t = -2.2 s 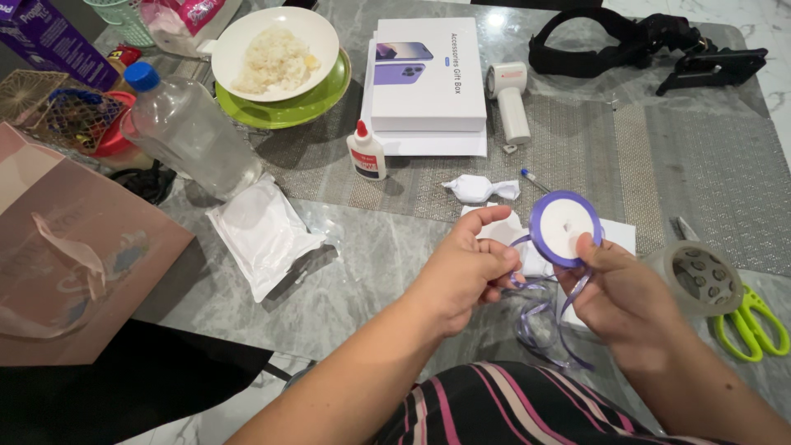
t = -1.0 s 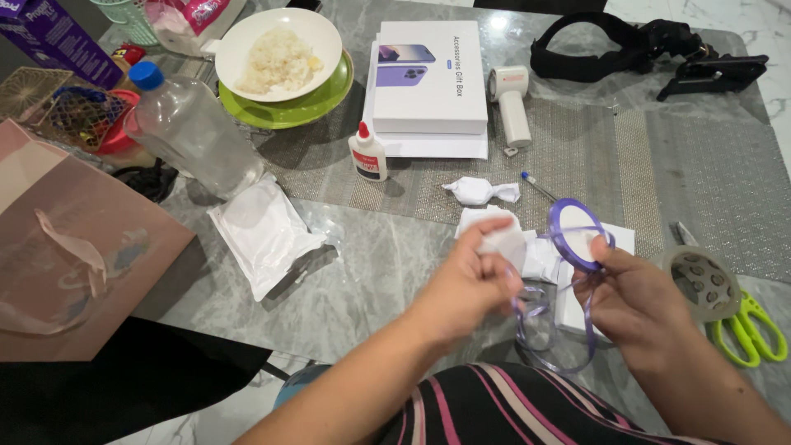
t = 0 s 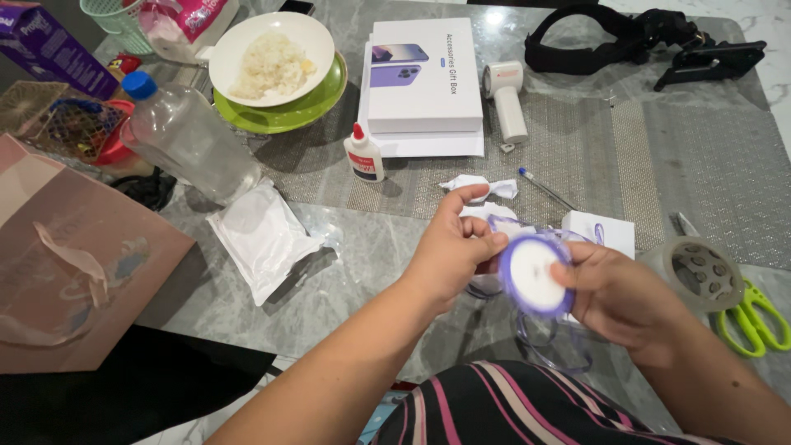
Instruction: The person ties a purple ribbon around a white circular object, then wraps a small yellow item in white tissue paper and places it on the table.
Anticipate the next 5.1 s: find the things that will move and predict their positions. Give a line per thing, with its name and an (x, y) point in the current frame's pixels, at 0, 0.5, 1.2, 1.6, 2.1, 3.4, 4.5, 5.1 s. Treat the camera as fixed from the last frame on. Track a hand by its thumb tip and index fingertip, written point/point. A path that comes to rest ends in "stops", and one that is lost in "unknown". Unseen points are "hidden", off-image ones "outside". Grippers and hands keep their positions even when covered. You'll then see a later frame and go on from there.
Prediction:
spool of purple ribbon with white core: (536, 276) (523, 303) (519, 300) (515, 302) (506, 273) (500, 247) (496, 257) (494, 275)
left hand: (505, 239)/(488, 193) (505, 258)/(497, 221) (502, 252)/(495, 218) (503, 254)/(493, 221) (496, 229)/(485, 227) (493, 222)/(497, 209) (500, 224)/(498, 221) (510, 266)/(510, 241)
right hand: (550, 269)/(524, 261) (535, 291)/(508, 277) (529, 293)/(510, 275) (526, 293)/(506, 276) (516, 265)/(503, 246) (519, 209)/(503, 212) (512, 227)/(507, 229) (526, 237)/(527, 243)

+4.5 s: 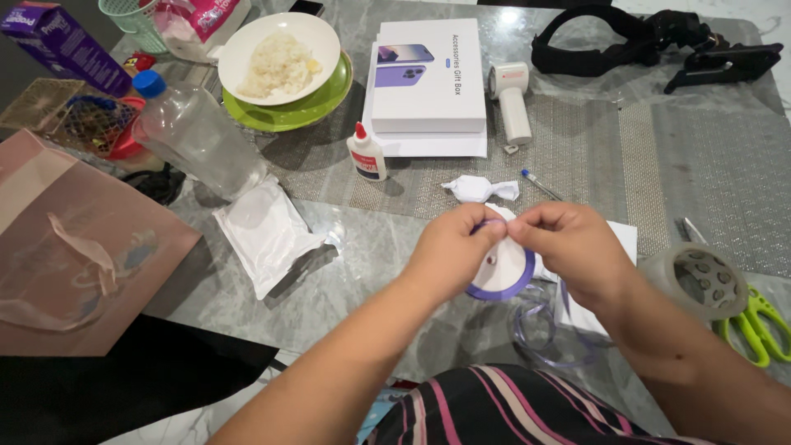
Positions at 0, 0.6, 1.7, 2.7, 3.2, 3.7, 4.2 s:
spool of purple ribbon with white core: (497, 261) (493, 279) (517, 232) (491, 287) (502, 288) (508, 248) (494, 243)
left hand: (501, 228)/(500, 225) (509, 271)/(510, 245) (495, 241)/(490, 223) (522, 260)/(531, 237) (492, 282)/(526, 227) (497, 235)/(504, 206) (479, 233)/(476, 203)
right hand: (514, 231)/(509, 233) (529, 242)/(529, 248) (552, 225)/(552, 239) (514, 269)/(508, 270) (533, 256)/(531, 257) (544, 235)/(535, 239) (537, 239)/(533, 254)

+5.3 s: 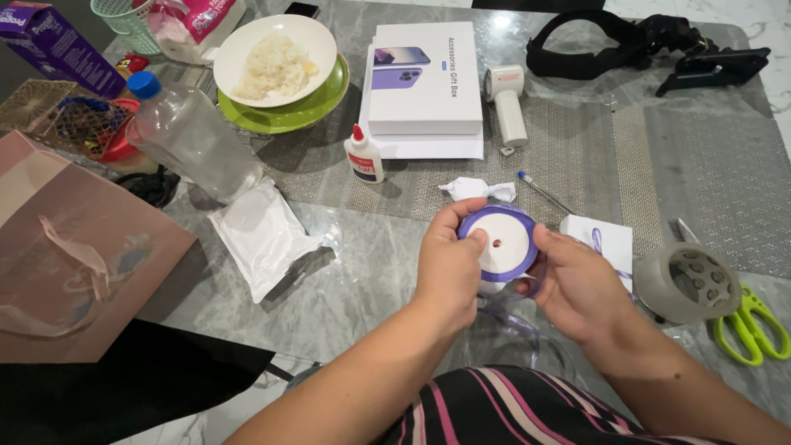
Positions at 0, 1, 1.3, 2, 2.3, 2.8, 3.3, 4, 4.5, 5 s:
spool of purple ribbon with white core: (497, 244) (506, 256) (501, 236) (504, 255) (505, 241) (503, 269) (501, 266) (492, 236) (491, 235) (497, 251)
left hand: (485, 232)/(485, 204) (490, 222)/(494, 217) (472, 213)/(473, 204) (501, 233)/(509, 213) (486, 226)/(485, 201) (509, 250)/(515, 234) (500, 253)/(509, 225) (482, 215)/(484, 193) (479, 214)/(479, 194) (477, 233)/(486, 217)
right hand: (543, 230)/(518, 236) (519, 256)/(507, 242) (513, 258)/(511, 237) (533, 246)/(521, 224) (537, 238)/(533, 219) (526, 252)/(522, 237) (548, 239)/(542, 248) (543, 234)/(538, 244) (528, 240)/(521, 243) (534, 249)/(530, 254)

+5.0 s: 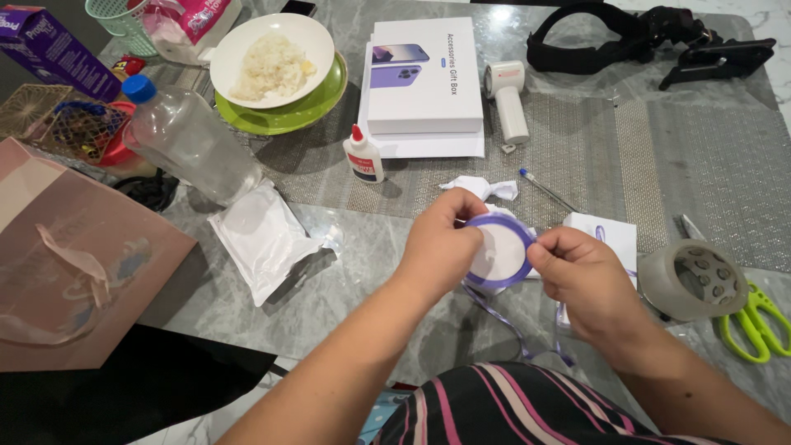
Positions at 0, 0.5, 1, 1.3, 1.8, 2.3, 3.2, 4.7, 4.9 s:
spool of purple ribbon with white core: (497, 251) (499, 259) (503, 241) (498, 261) (506, 256) (499, 231) (524, 257) (514, 267) (511, 250)
left hand: (477, 233)/(485, 217) (500, 229)/(501, 232) (485, 214)/(493, 197) (519, 230)/(514, 229) (511, 220)/(511, 216) (466, 203)/(475, 203) (508, 231)/(512, 232) (515, 224)/(517, 222) (492, 212)/(494, 211)
right hand: (535, 248)/(530, 253) (522, 248)/(519, 246) (531, 235)/(524, 239) (524, 244)/(518, 245) (526, 253)/(518, 249) (533, 236)/(531, 215) (547, 236)/(538, 222) (538, 240)/(527, 232) (539, 235)/(529, 221)

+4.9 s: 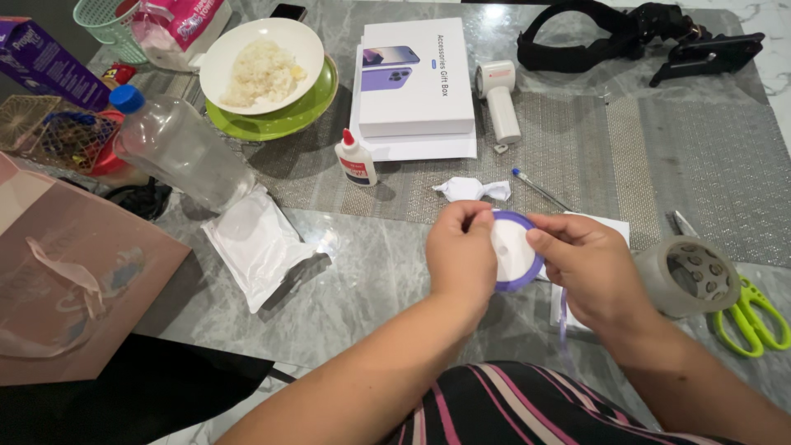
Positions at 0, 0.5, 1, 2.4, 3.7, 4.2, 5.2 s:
spool of purple ribbon with white core: (507, 251) (519, 251) (519, 259) (533, 245) (546, 265) (523, 263) (530, 259)
left hand: (486, 214)/(489, 212) (522, 216)/(521, 210) (522, 223)/(516, 216) (512, 229)/(515, 207) (526, 253)/(528, 217) (509, 253)/(520, 221) (509, 243)/(503, 214)
right hand: (534, 236)/(524, 222) (545, 225)/(535, 212) (541, 233)/(533, 219) (589, 255)/(583, 246) (583, 260)/(571, 250) (603, 242)/(587, 250) (582, 254)/(571, 251)

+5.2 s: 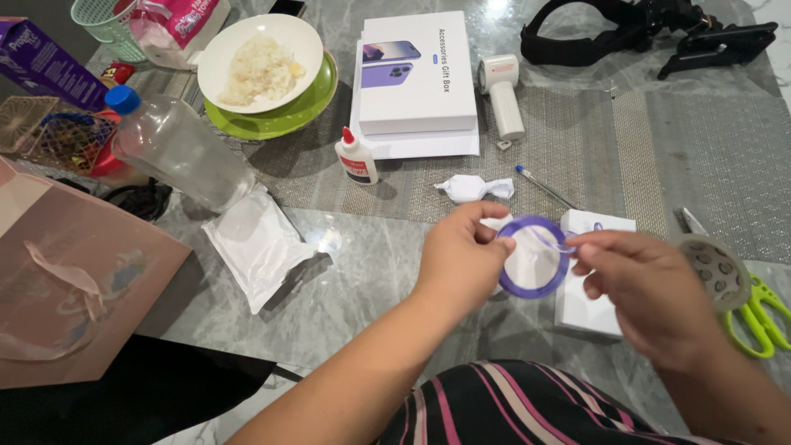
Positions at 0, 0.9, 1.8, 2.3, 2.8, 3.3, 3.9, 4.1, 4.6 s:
spool of purple ribbon with white core: (533, 257) (533, 269) (533, 267) (544, 251) (547, 250) (578, 283) (579, 301) (582, 300) (557, 270)
left hand: (512, 241)/(505, 212) (524, 257)/(522, 224) (517, 254)/(507, 225) (511, 241)/(496, 217) (508, 242)/(492, 213) (542, 278)/(555, 238) (556, 272)/(566, 252) (555, 272)/(567, 254) (536, 255)/(530, 227)
right hand: (586, 251)/(575, 248) (580, 255)/(582, 250) (548, 273)/(544, 265) (569, 260)/(542, 258) (573, 258)/(548, 256) (577, 279)/(561, 256) (565, 297)/(550, 270) (563, 302)/(547, 273) (606, 242)/(573, 245)

